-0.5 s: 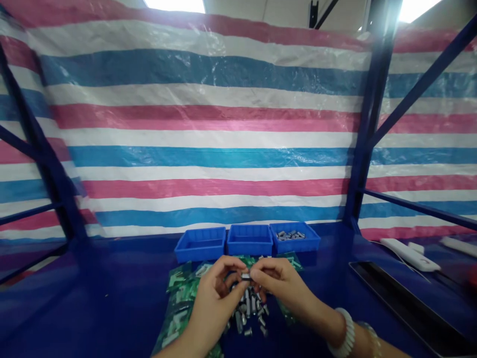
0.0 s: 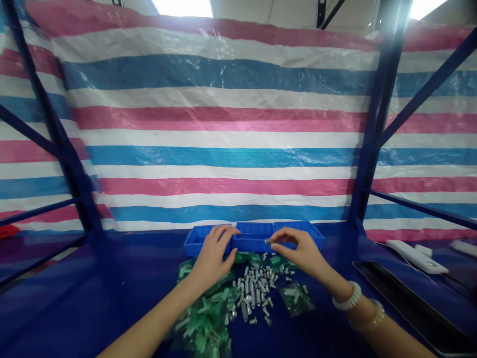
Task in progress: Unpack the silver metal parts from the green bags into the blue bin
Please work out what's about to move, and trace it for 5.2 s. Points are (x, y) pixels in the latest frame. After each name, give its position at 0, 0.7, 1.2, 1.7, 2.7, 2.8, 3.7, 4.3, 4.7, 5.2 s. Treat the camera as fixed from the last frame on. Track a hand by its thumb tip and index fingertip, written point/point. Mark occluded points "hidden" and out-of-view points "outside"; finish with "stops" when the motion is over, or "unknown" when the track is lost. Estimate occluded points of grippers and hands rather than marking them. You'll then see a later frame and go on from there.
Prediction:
silver metal standoff: (268, 241) (285, 234) (284, 234) hidden hidden hidden hidden hidden hidden hidden
left hand: (234, 247)/(241, 236) (232, 246)/(238, 240) (231, 247)/(238, 242) (229, 249)/(238, 244) (247, 272)/(244, 279) (248, 274)/(243, 279) (245, 270)/(245, 277) (248, 274)/(246, 278) (249, 270)/(251, 269) (257, 270)/(256, 267)
right hand: (273, 246)/(271, 243) (289, 232)/(287, 233) (286, 242)/(282, 240) (285, 243)/(281, 243) (256, 272)/(252, 274) (259, 272)/(252, 274) (274, 265)/(258, 270) (260, 275)/(251, 275) (262, 260)/(257, 263) (256, 266)/(258, 274)

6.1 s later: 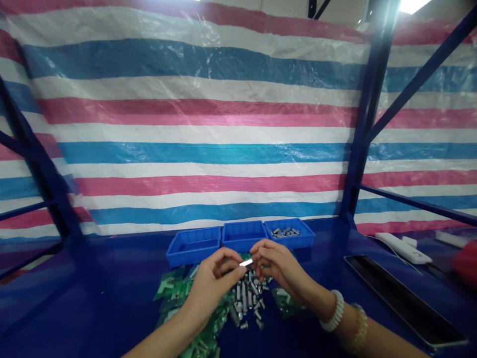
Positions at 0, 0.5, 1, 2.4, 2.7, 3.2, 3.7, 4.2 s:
silver metal standoff: (246, 263) (248, 266) (289, 215) hidden hidden hidden hidden hidden
silver metal standoff: hidden hidden hidden (250, 260) (245, 279) (249, 267) (245, 272) (265, 242)
left hand: (247, 267)/(241, 263) (244, 264)/(239, 260) (235, 252)/(236, 255) (237, 256)/(235, 252) (243, 259)/(242, 268) (249, 268)/(245, 269) (248, 277)/(244, 265) (242, 266)/(241, 258)
right hand: (256, 250)/(253, 253) (249, 269)/(253, 263) (289, 216)/(290, 213) (252, 264)/(254, 262) (250, 280)/(248, 279) (252, 272)/(247, 262) (250, 261)/(250, 280) (269, 246)/(270, 241)

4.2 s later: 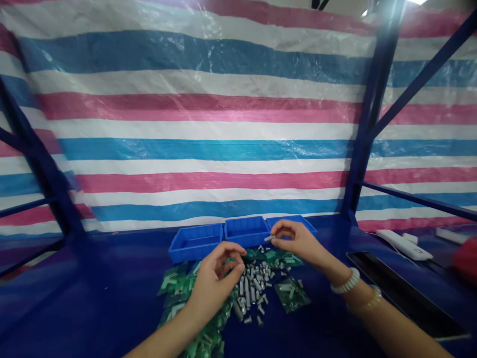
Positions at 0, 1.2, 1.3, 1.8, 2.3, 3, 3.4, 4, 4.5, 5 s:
small green plastic bag: hidden (270, 255) (271, 252) (269, 237) hidden hidden hidden hidden hidden hidden
left hand: (245, 263)/(245, 254) (243, 263)/(240, 255) (243, 263)/(240, 255) (238, 257)/(233, 251) (236, 258)/(233, 252) (238, 260)/(236, 255) (241, 261)/(237, 256) (242, 259)/(238, 247) (248, 258)/(249, 270) (251, 273)/(246, 265)
right hand: (272, 243)/(273, 238) (278, 259)/(277, 257) (277, 249)/(275, 251) (277, 233)/(275, 235) (261, 286)/(257, 279) (262, 299)/(257, 284) (260, 293)/(258, 282) (260, 265)/(255, 265) (257, 263)/(253, 260) (254, 254)/(255, 282)

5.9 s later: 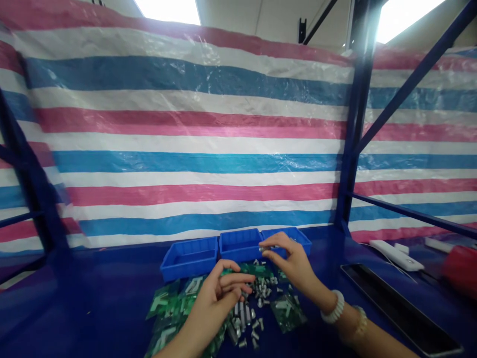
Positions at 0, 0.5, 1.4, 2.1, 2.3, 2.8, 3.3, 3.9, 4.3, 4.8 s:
silver metal standoff: hidden hidden (249, 303) (247, 282) (245, 281) (248, 282) (244, 284) (245, 283) (280, 233) hidden
left hand: (248, 286)/(238, 275) (236, 272)/(230, 261) (238, 278)/(232, 267) (244, 273)/(241, 275) (246, 274)/(242, 285) (249, 294)/(241, 279) (244, 289)/(240, 281) (248, 290)/(241, 270) (234, 295)/(241, 292) (234, 349)/(236, 319)
right hand: (263, 251)/(260, 247) (257, 276)/(255, 273) (260, 312)/(252, 308) (249, 280)/(252, 273) (248, 284)/(249, 277) (259, 260)/(254, 282) (246, 277)/(249, 300) (251, 281)/(245, 278) (280, 232)/(278, 230) (272, 245)/(265, 245)

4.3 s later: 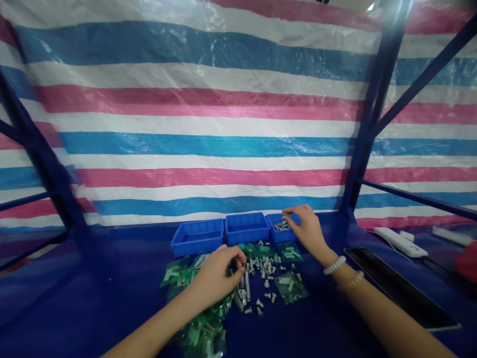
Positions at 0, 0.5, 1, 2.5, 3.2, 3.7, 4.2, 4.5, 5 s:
silver metal standoff: hidden hidden hidden hidden (246, 277) (247, 273) (251, 258) (252, 258) (248, 261)
left hand: (239, 270)/(246, 267) (239, 314)/(242, 290) (219, 282)/(235, 280) (240, 258)/(244, 253) (242, 264)/(247, 259) (242, 266)/(247, 255) (249, 250)/(246, 258) (253, 259)/(247, 261) (250, 265)/(245, 253)
right hand: (284, 215)/(282, 213) (276, 227)/(270, 226) (277, 231)/(269, 232) (252, 272)/(248, 283) (248, 284)/(252, 278) (248, 282)/(251, 276) (249, 264)/(246, 258) (254, 255)/(248, 245) (250, 252)/(254, 270)

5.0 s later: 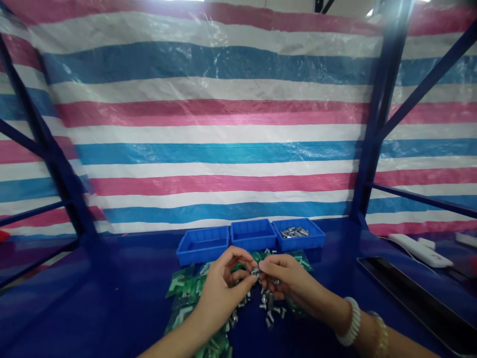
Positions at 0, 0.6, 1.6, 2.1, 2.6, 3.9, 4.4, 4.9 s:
silver metal standoff: hidden hidden hidden (271, 296) (267, 269) (259, 277) stops
left hand: (258, 276)/(251, 264) (265, 281)/(250, 271) (227, 251)/(220, 242) (230, 254)/(225, 246) (252, 266)/(249, 267) (263, 280)/(258, 268) (255, 289)/(262, 269) (254, 287)/(262, 267)
right hand: (257, 262)/(262, 281) (263, 274)/(260, 268) (279, 249)/(275, 245) (272, 303)/(268, 300) (268, 278)/(263, 269) (265, 282)/(257, 260) (256, 286)/(261, 280) (258, 287)/(254, 263)

